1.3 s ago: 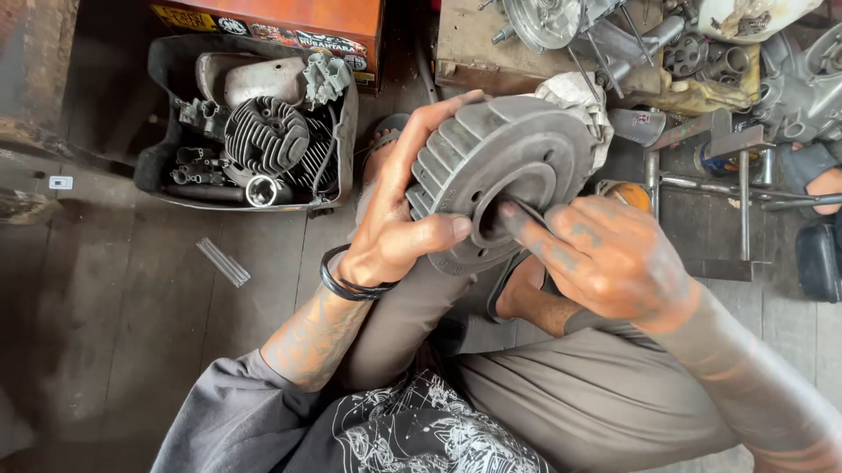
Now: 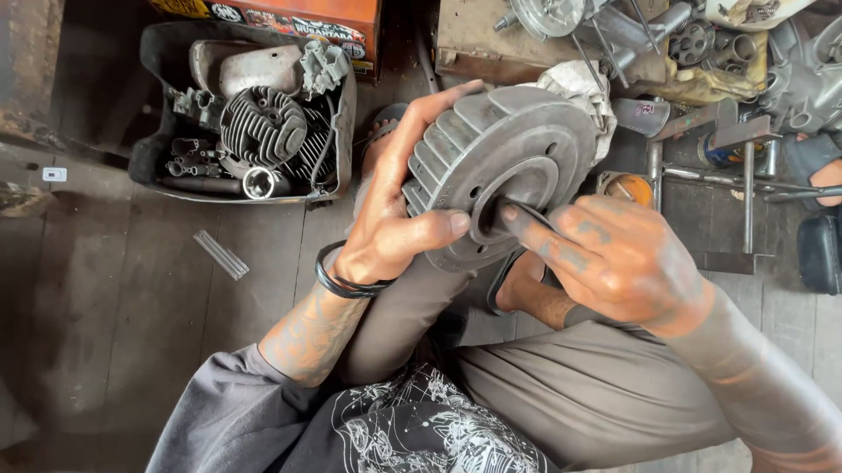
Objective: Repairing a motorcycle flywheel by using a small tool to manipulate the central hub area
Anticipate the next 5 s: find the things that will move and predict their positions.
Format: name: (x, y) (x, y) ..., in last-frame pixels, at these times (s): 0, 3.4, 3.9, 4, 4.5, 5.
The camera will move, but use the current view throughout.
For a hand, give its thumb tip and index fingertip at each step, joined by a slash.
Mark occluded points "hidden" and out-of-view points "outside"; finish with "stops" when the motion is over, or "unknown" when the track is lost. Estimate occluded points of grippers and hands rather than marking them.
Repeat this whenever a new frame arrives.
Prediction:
grey finned metal flywheel: (503, 175) (525, 162) (529, 156) (525, 155) (545, 185) (546, 198)
folded piece of dark sandpaper: (530, 213) hidden hidden hidden (654, 227) (582, 208)
left hand: (460, 227)/(473, 97) (478, 221)/(472, 99) (481, 226)/(482, 101) (480, 219)/(477, 96) (512, 242)/(503, 116) (519, 248)/(510, 116)

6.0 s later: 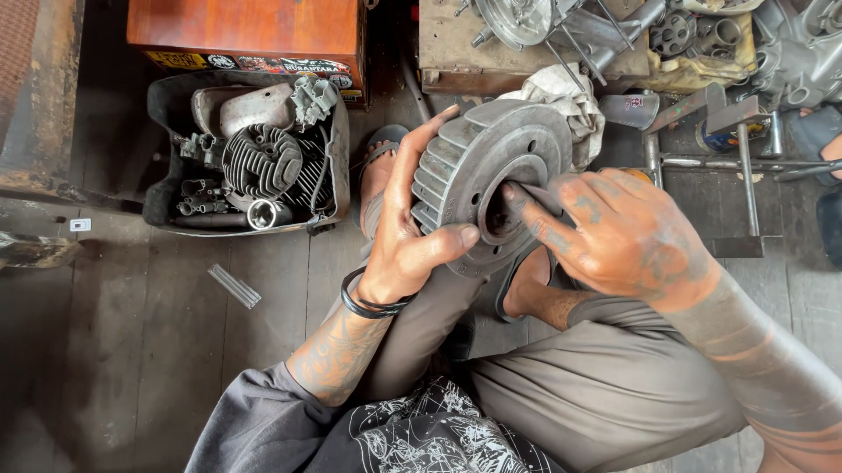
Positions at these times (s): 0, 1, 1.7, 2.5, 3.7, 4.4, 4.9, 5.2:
grey finned metal flywheel: (492, 184) (495, 180) (487, 184) (480, 185) stops
folded piece of dark sandpaper: (541, 198) (535, 193) (527, 205) (518, 201) (512, 205) (510, 206) (515, 196) (521, 203)
left hand: (471, 234)/(454, 114) (469, 229)/(460, 109) (464, 231)/(454, 111) (452, 234)/(443, 110) (447, 231)/(432, 112) (443, 232)/(430, 114) (449, 234)/(438, 112) (450, 234)/(441, 115)
right hand: (549, 214)/(511, 197) (530, 213)/(508, 196) (531, 230)/(506, 211) (519, 226)/(501, 206) (519, 235)/(493, 210) (519, 235)/(490, 212) (513, 223)/(491, 203) (525, 231)/(495, 210)

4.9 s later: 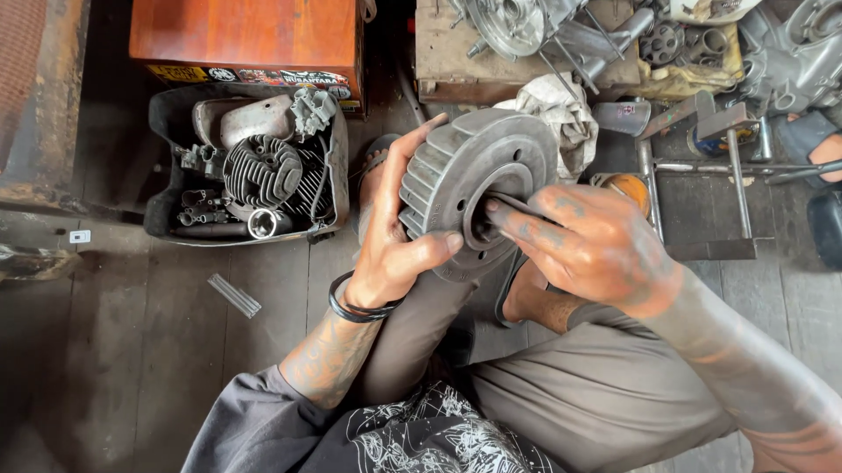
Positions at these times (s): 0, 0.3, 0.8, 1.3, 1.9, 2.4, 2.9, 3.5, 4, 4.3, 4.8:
folded piece of dark sandpaper: (514, 204) (520, 210) (506, 196) (506, 171) (518, 172) (521, 189) (518, 189) (516, 185) (513, 193) (506, 211) (514, 202)
left hand: (452, 241)/(439, 125) (453, 241)/(442, 128) (439, 235)/(427, 124) (444, 230)/(414, 127) (463, 247)/(411, 140) (473, 258)/(415, 146) (466, 257)/(412, 145) (457, 256)/(404, 144) stops
right hand: (513, 230)/(491, 211) (525, 238)/(496, 217) (528, 210)/(478, 197) (503, 194)/(478, 182) (503, 186)/(523, 154) (511, 199)/(531, 166) (515, 199)/(536, 166) (505, 200)/(528, 180) (517, 198)/(539, 180) (508, 214)/(527, 195) (509, 217)/(529, 199)

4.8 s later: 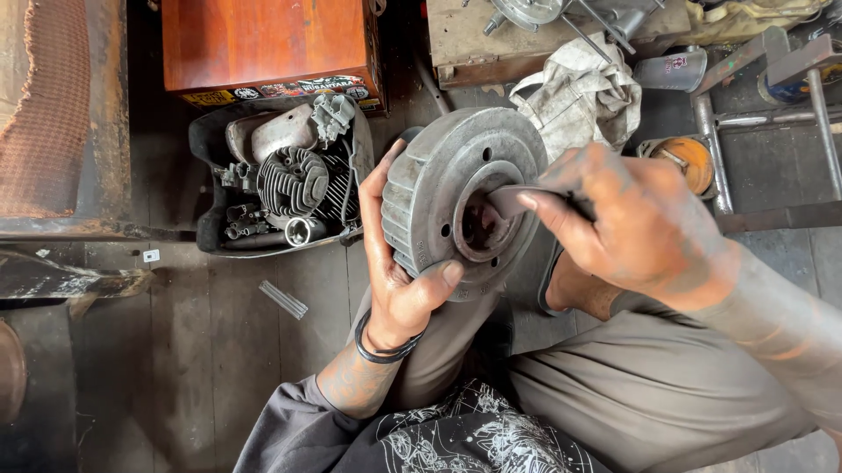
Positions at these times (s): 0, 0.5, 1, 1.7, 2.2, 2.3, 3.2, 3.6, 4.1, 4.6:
grey finned metal flywheel: (463, 201) (464, 198) (467, 199) (462, 211) (468, 217) (471, 217) (459, 206) (453, 209) stops
folded piece of dark sandpaper: (524, 198) (519, 207) (517, 225) (525, 228) (508, 229) (515, 226) (507, 223) (508, 224) (504, 241) (494, 241)
left hand: (454, 268)/(398, 152) (454, 267)/(398, 149) (456, 266)/(399, 149) (465, 292)/(391, 180) (464, 294)/(397, 177) (462, 292)/(399, 173) (444, 281)/(393, 160) (440, 281)/(386, 161) (438, 285)/(383, 166) (441, 279)/(388, 161)
right hand: (519, 215)/(541, 194) (528, 218)/(542, 194) (522, 232)/(543, 213) (524, 249)/(521, 213) (525, 238)/(530, 237) (520, 245)/(527, 236) (522, 231)/(520, 228) (512, 244)/(538, 240) (504, 257)/(519, 237) (509, 252)/(525, 247)

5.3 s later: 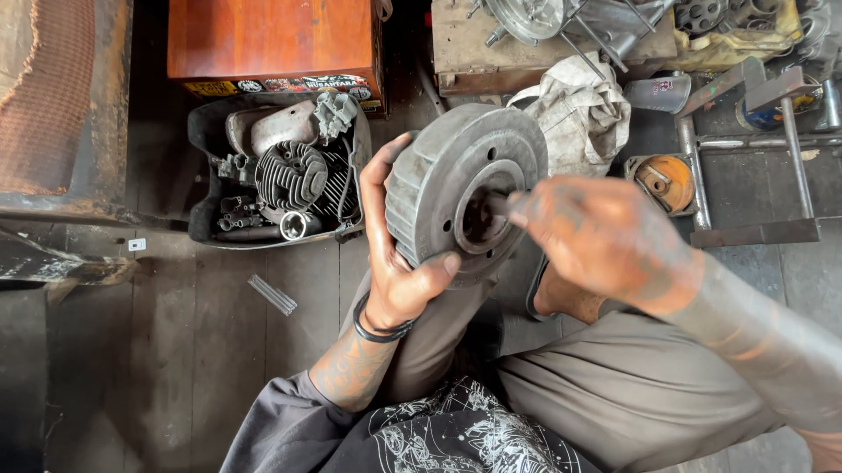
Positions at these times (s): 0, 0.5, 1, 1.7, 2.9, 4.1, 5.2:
grey finned metal flywheel: (466, 193) (462, 194) (462, 191) (461, 190) (475, 195) (480, 199) (483, 196)
folded piece of dark sandpaper: (507, 206) (501, 199) (495, 203) (503, 184) (514, 204) (510, 212) (501, 213)
left hand: (452, 261)/(402, 150) (443, 253)/(401, 142) (444, 247)/(402, 138) (450, 247)/(405, 138) (464, 249)/(424, 135) stops
right hand: (519, 227)/(519, 212) (519, 204)/(511, 206) (515, 202)/(509, 201) (517, 195)/(516, 198) (526, 211)/(548, 221) (523, 223)/(543, 223) (517, 215)/(529, 223)

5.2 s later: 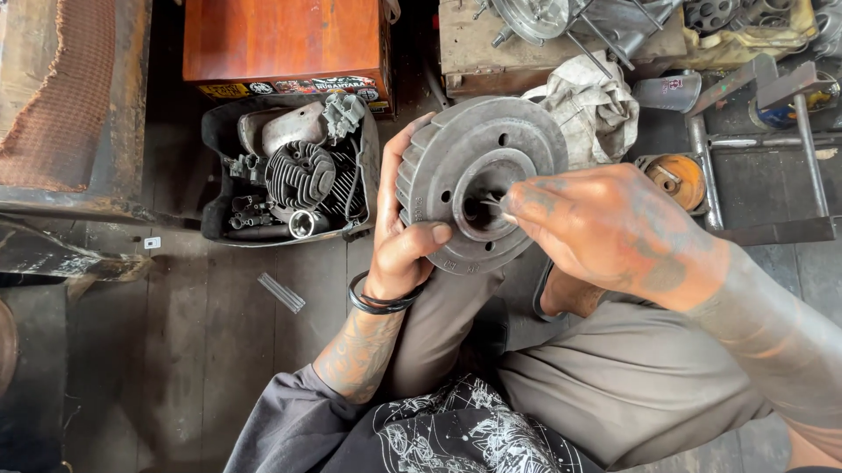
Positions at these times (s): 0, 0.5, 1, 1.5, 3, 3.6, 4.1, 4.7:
grey finned metal flywheel: (482, 185) (480, 185) (478, 185) (481, 189) (468, 188) (456, 193) (456, 196) (399, 201)
folded piece of dark sandpaper: (500, 202) (500, 202) (498, 200) (514, 193) (516, 203) (503, 225) (504, 227) (579, 164)
left hand: (443, 235)/(425, 123) (445, 237)/(426, 123) (441, 234)/(423, 123) (447, 240)/(427, 125) (447, 256)/(409, 141) (435, 263)/(390, 148) (437, 265)/(383, 151) (415, 276)/(313, 189)
right hand: (516, 205)/(528, 212) (515, 207)/(534, 212) (510, 212)/(529, 203) (512, 211)/(537, 195) (514, 220)/(523, 211) (497, 236)/(502, 226) (500, 242)/(508, 225) (581, 169)/(602, 156)

